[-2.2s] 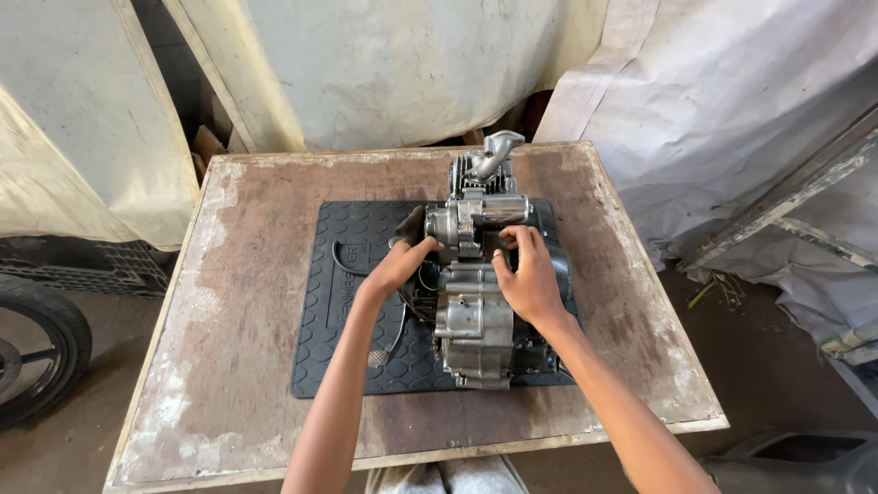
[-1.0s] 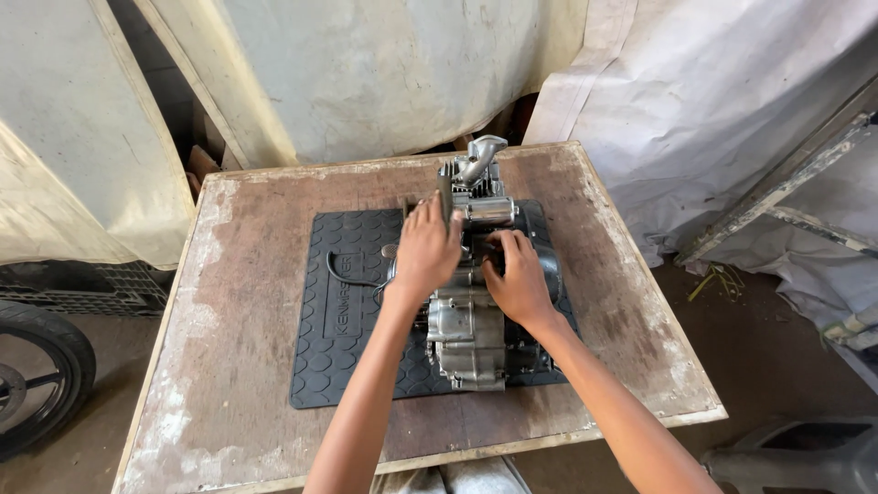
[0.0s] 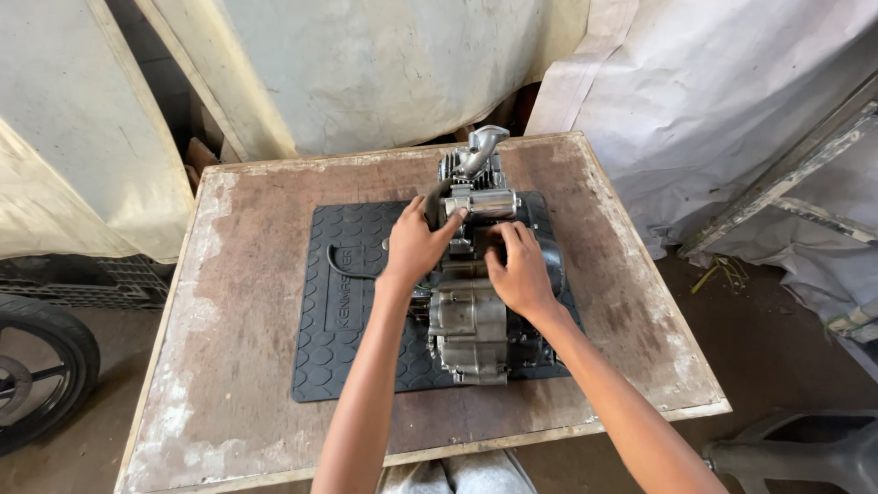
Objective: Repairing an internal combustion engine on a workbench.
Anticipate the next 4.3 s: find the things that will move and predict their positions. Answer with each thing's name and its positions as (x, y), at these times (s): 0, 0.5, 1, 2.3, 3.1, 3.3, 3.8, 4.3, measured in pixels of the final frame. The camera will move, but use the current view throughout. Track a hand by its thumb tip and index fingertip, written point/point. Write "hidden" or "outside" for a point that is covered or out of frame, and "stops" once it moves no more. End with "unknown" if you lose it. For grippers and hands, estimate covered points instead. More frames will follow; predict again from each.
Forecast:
left hand: (471, 208)/(447, 199) (457, 251)/(431, 209) (427, 216)/(432, 198) (428, 198)/(407, 183) (424, 200)/(430, 204) (418, 206)/(413, 187) (428, 193)/(435, 205) (436, 224)/(432, 201)

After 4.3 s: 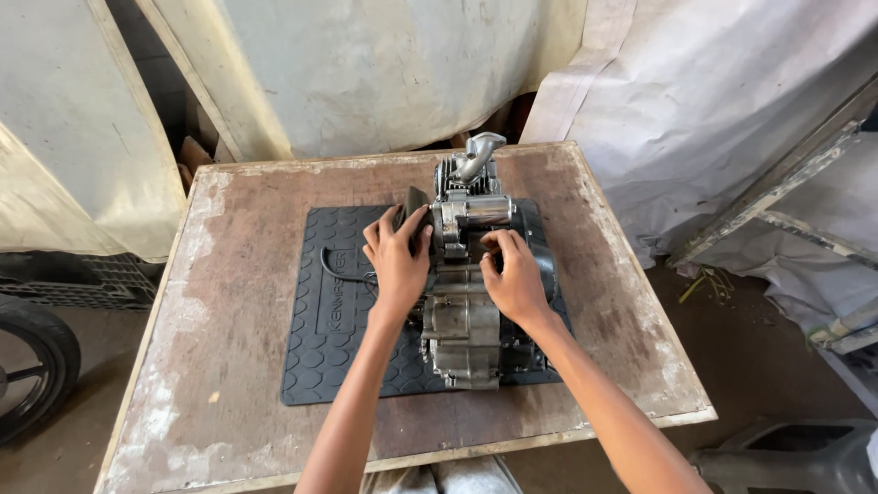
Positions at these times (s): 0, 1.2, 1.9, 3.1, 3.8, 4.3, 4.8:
dark olive folded cloth: (413, 211) hidden (429, 203) (433, 224) (431, 221) (416, 214) (433, 222)
left hand: (430, 229)/(427, 207) (459, 225)/(436, 201) (464, 210)/(440, 200) (465, 228)/(432, 196) (471, 232)/(435, 195) (466, 273)/(429, 221) (465, 236)/(433, 202)

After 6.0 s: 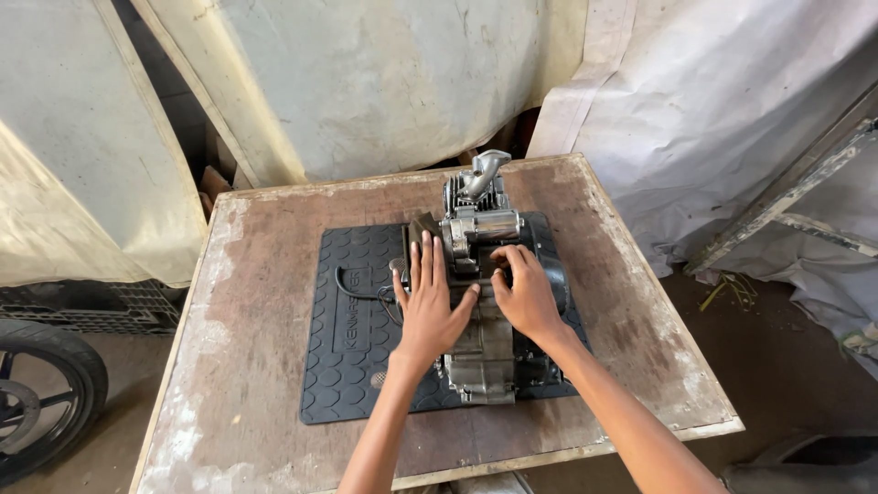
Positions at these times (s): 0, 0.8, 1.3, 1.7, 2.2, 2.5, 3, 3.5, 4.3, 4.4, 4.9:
dark olive folded cloth: (421, 232) (425, 231) (426, 226) (426, 222) (443, 233) (428, 224) (410, 232) (423, 225) (427, 225) (421, 228) (442, 236)
left hand: (476, 289)/(437, 239) (483, 297)/(438, 243) (475, 245)/(437, 209) (470, 291)/(436, 238) (477, 239)/(433, 209) (480, 285)/(433, 231) (476, 243)/(424, 202) (483, 292)/(424, 229) (482, 287)/(429, 226) (482, 299)/(431, 239) (474, 256)/(418, 205)

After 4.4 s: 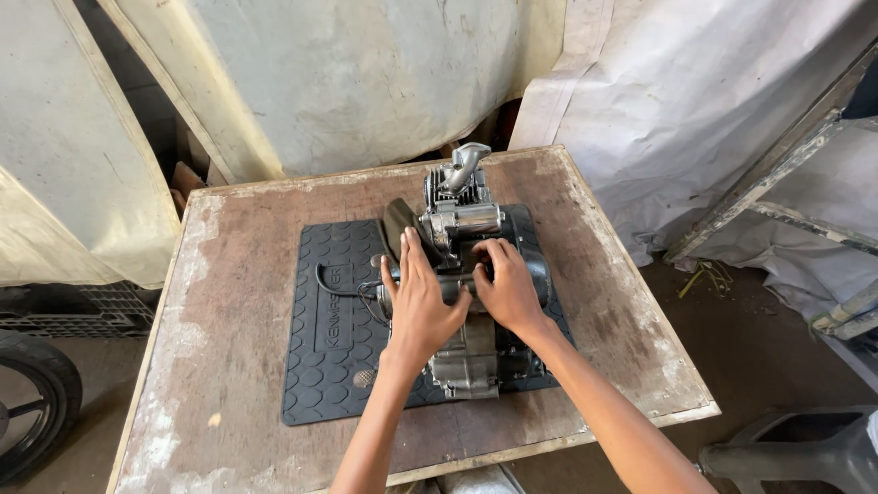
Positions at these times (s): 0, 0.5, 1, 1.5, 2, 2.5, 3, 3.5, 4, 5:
dark olive folded cloth: (399, 222) (422, 230) (400, 222) (425, 232) (402, 217) (425, 226) (410, 216) (425, 224) (422, 230) (408, 224)
left hand: (463, 294)/(410, 234) (455, 249)/(396, 199) (462, 298)/(410, 234) (458, 250)/(406, 198) (460, 287)/(414, 225) (460, 251)/(412, 197) (464, 274)/(408, 218) (459, 261)/(411, 197) (453, 252)/(404, 206) (459, 241)/(399, 184)

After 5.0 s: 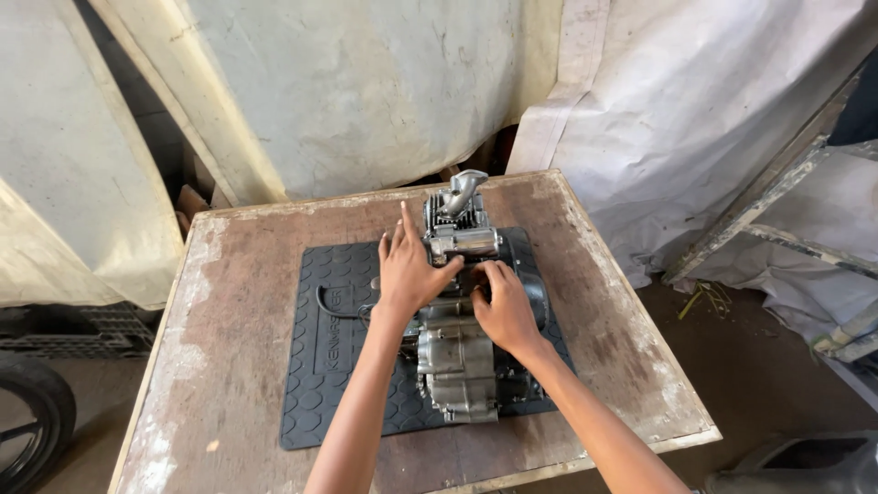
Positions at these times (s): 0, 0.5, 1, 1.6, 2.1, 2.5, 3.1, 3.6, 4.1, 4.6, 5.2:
dark olive folded cloth: (409, 247) (401, 244) (417, 255) (416, 254) (427, 247) (426, 253) (399, 248) (427, 245) (398, 259) (428, 253) (403, 247)
left hand: (458, 264)/(400, 208) (458, 308)/(410, 246) (442, 279)/(421, 234) (438, 272)/(412, 232) (457, 252)/(410, 216) (463, 270)/(402, 218) (459, 301)/(408, 234) (461, 255)/(400, 212) (465, 301)/(415, 258) (457, 254)/(404, 217) (458, 286)/(404, 246)

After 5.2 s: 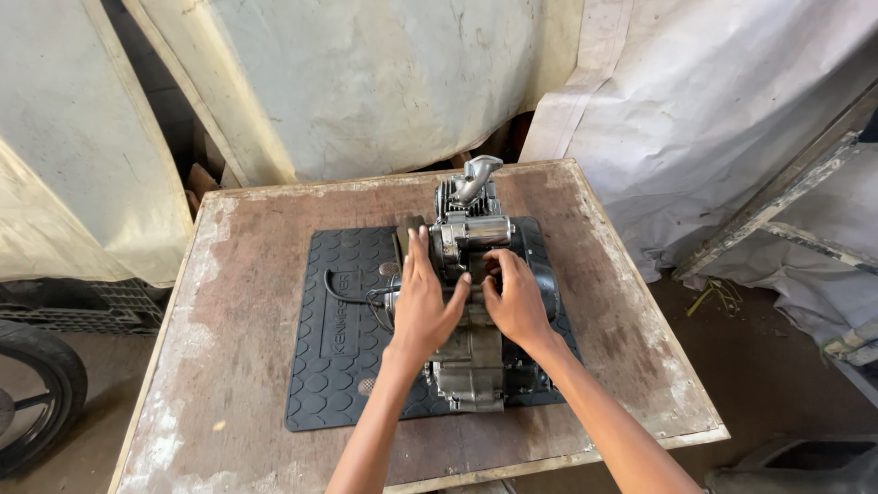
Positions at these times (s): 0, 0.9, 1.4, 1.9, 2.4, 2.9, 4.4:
dark olive folded cloth: (412, 233) (403, 243) (405, 250) (407, 258) (401, 235) (419, 230) (448, 217)
left hand: (467, 274)/(412, 232) (463, 306)/(416, 248) (467, 248)/(413, 206) (470, 331)/(419, 261) (461, 262)/(415, 219) (446, 265)/(417, 217) (423, 231)/(431, 229)
right hand: (490, 276)/(484, 258) (487, 279)/(480, 262) (486, 277)/(480, 260) (486, 280)/(480, 264) (486, 275)/(480, 259) (493, 275)/(480, 254) (440, 234)/(455, 210)

